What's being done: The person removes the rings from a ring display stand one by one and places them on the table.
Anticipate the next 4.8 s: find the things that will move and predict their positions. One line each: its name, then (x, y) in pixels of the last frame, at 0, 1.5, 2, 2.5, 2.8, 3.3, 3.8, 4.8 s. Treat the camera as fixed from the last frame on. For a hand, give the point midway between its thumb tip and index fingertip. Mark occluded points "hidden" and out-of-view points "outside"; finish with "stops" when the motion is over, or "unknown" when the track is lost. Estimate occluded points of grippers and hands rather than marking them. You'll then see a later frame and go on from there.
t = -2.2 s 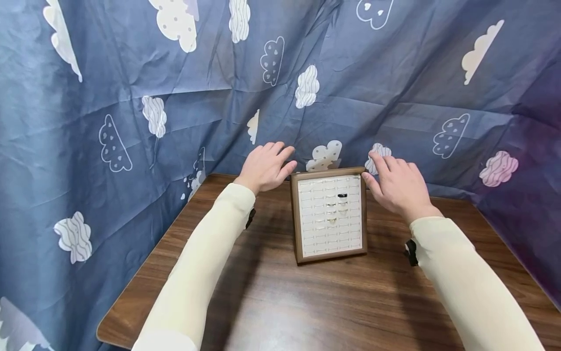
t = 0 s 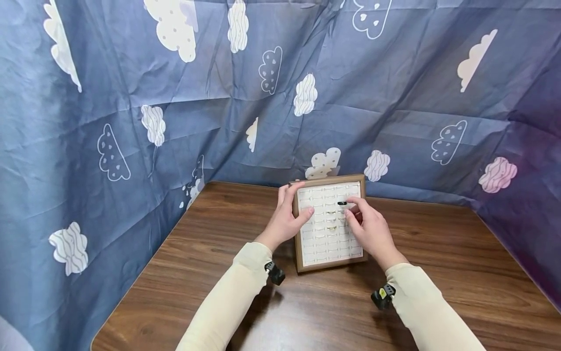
black ring: (342, 203) (343, 202) (343, 203) (342, 203) (342, 204) (346, 203) (357, 205) (379, 219)
right hand: (355, 205) (354, 203) (352, 204) (350, 203) (351, 204) (355, 202) (365, 206) (388, 222)

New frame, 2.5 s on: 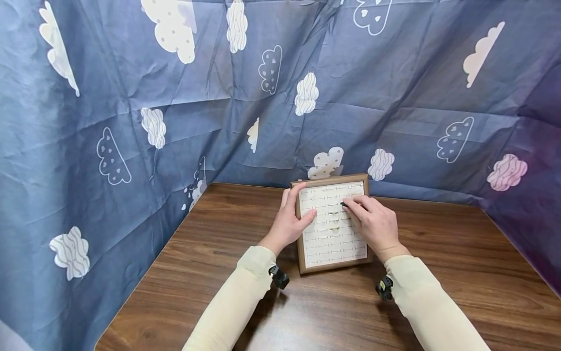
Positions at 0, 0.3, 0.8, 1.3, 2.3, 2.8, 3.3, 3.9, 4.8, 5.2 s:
black ring: (345, 204) (345, 204) (348, 203) (360, 205) (383, 220) (386, 237) (387, 248) (388, 250) (388, 250) hidden
right hand: (353, 204) (353, 205) (357, 203) (369, 206) (392, 223) (395, 240) (395, 249) (397, 253) (397, 249) (391, 233)

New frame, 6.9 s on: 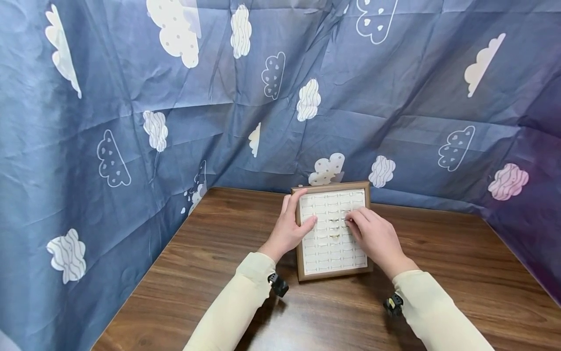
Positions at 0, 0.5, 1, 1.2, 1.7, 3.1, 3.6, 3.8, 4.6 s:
thin silver ring: (346, 218) (346, 220) (346, 219) (346, 218) (345, 218) (385, 232) (399, 246) (399, 251) (402, 258)
right hand: (356, 221) (357, 221) (355, 220) (354, 220) (353, 220) (394, 234) (408, 248) (410, 252) (411, 260)

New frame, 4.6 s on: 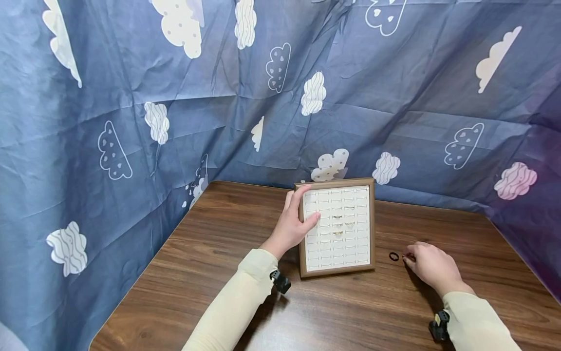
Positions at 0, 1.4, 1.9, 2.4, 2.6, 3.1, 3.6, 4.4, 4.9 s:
right hand: (414, 259) (395, 231) (372, 225) (360, 227) stops

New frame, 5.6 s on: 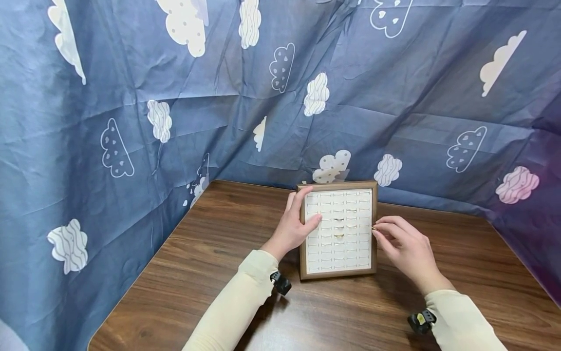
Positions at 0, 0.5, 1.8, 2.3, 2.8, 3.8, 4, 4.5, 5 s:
thin gold ring: (373, 227) (390, 235) (397, 270) stops
right hand: (384, 232) (400, 240) (405, 275) (406, 276) (402, 255) (370, 233) (366, 232) (352, 238) (349, 238)

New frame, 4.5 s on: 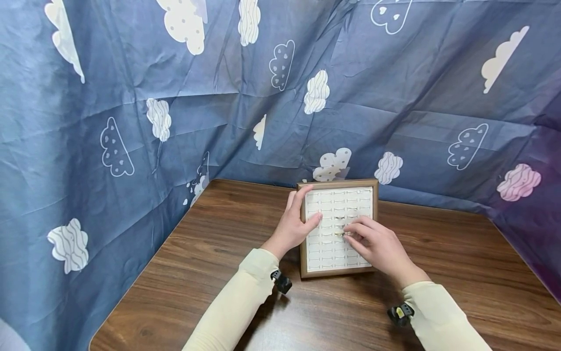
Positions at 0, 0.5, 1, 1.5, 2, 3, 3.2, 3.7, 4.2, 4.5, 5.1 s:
gold ring with ornament: (339, 234) (340, 234) (342, 234) (340, 234) (339, 234) (358, 236) (369, 237) (391, 244) (409, 254) (413, 261) (412, 272)
right hand: (353, 236) (349, 237) (351, 235) (349, 237) (348, 238) (368, 239) (377, 240) (400, 248) (418, 256) (421, 264) (421, 275)

